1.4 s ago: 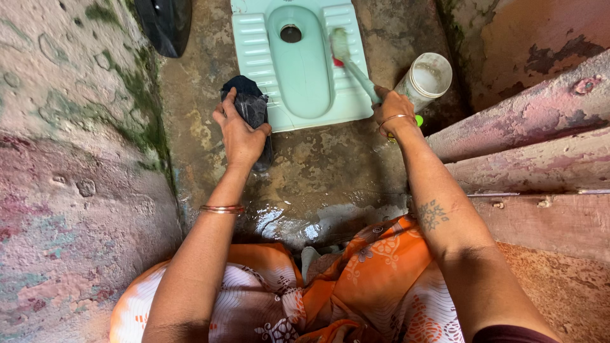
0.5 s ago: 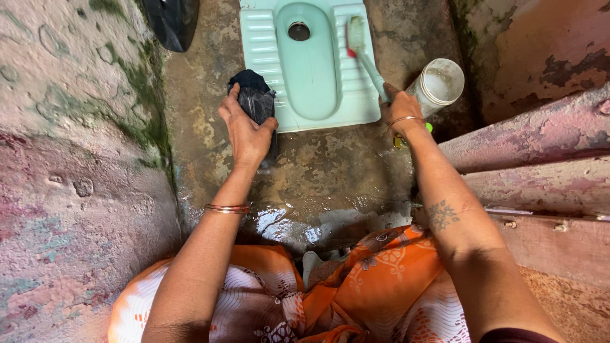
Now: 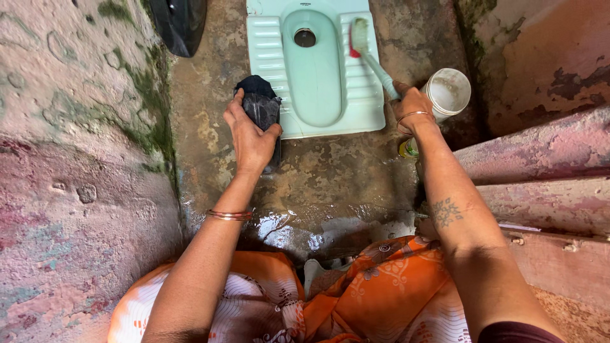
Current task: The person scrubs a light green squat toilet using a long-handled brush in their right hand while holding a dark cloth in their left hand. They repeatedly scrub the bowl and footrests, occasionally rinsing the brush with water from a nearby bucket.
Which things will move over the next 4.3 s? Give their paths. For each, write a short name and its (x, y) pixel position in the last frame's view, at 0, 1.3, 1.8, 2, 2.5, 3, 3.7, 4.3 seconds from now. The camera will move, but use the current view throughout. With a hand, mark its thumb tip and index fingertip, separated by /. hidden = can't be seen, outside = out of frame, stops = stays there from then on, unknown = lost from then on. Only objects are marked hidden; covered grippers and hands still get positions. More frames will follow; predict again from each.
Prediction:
long-handled green toilet brush with red bristles: (374, 65) (371, 41) (385, 23) (338, 14) (348, 16) (274, 33) (324, 42) (346, 77)
dark plastic container with crumpled cloth-like top: (263, 115) (263, 112) (262, 112) (264, 111) (261, 108) (263, 109) (262, 106) (262, 102)
right hand: (395, 102)/(395, 81) (388, 75)/(386, 57) (389, 55)/(392, 50) (334, 56)/(342, 40) (360, 49)/(362, 40) (302, 69)/(298, 45) (330, 52)/(329, 56) (378, 88)/(367, 74)

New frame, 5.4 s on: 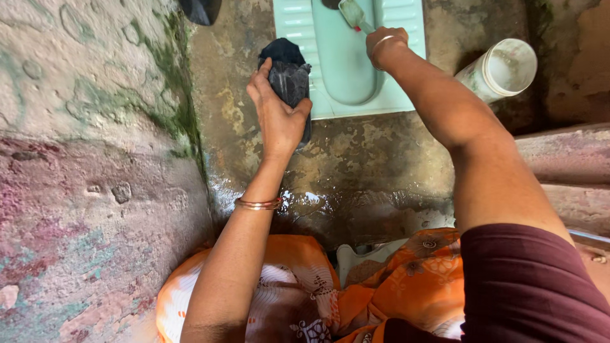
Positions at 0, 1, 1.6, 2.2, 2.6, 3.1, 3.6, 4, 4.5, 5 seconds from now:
long-handled green toilet brush with red bristles: (365, 27) (359, 151) (319, 64) (337, 118) (312, 6) (327, 119) (315, 9) (314, 64) (314, 30) outside
dark plastic container with crumpled cloth-like top: (288, 88) (291, 125) (262, 105) (266, 105) (263, 95) (257, 84) (262, 80) (262, 77) (265, 69) (266, 66)
left hand: (304, 101)/(265, 59) (294, 112)/(265, 103) (293, 60)/(244, 11) (276, 105)/(236, 61) (272, 96)/(248, 54) (271, 77)/(241, 42) (278, 75)/(245, 38) (279, 66)/(243, 31) (281, 62)/(243, 19) (280, 59)/(250, 20)
right hand: (386, 56)/(382, 51) (398, 191)/(383, 176) (338, 103)/(337, 87) (364, 155)/(363, 149) (328, 46)/(328, 34) (369, 153)/(358, 140) (335, 55)/(334, 40) (343, 93)/(340, 88) (341, 74)/(337, 58) (434, 18)/(443, 10)

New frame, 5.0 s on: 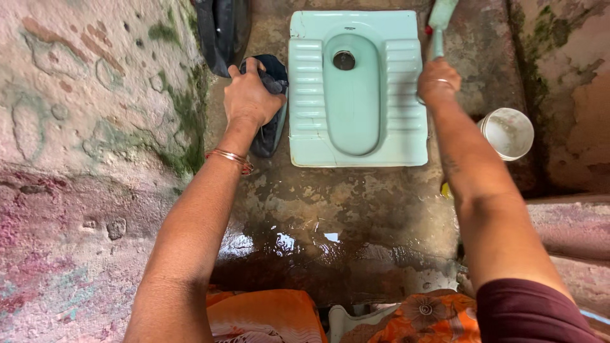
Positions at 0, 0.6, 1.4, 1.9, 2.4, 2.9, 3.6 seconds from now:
long-handled green toilet brush with red bristles: (437, 41) (330, 46) (439, 142) (415, 59) (411, 112) (393, 115) (425, 172)
dark plastic container with crumpled cloth-like top: (268, 105) (271, 103) (275, 96) (272, 102) (274, 97) (280, 91) (265, 114)
left hand: (281, 100)/(257, 65) (281, 100)/(259, 66) (289, 92)/(266, 57) (282, 94)/(262, 61) (289, 89)/(267, 53) (289, 82)/(266, 47) (261, 142)/(245, 83)
right hand: (429, 72)/(438, 66) (353, 80)/(350, 62) (469, 179)/(459, 161) (432, 94)/(425, 81) (453, 146)/(434, 124) (420, 144)/(410, 128) (429, 217)/(428, 203)

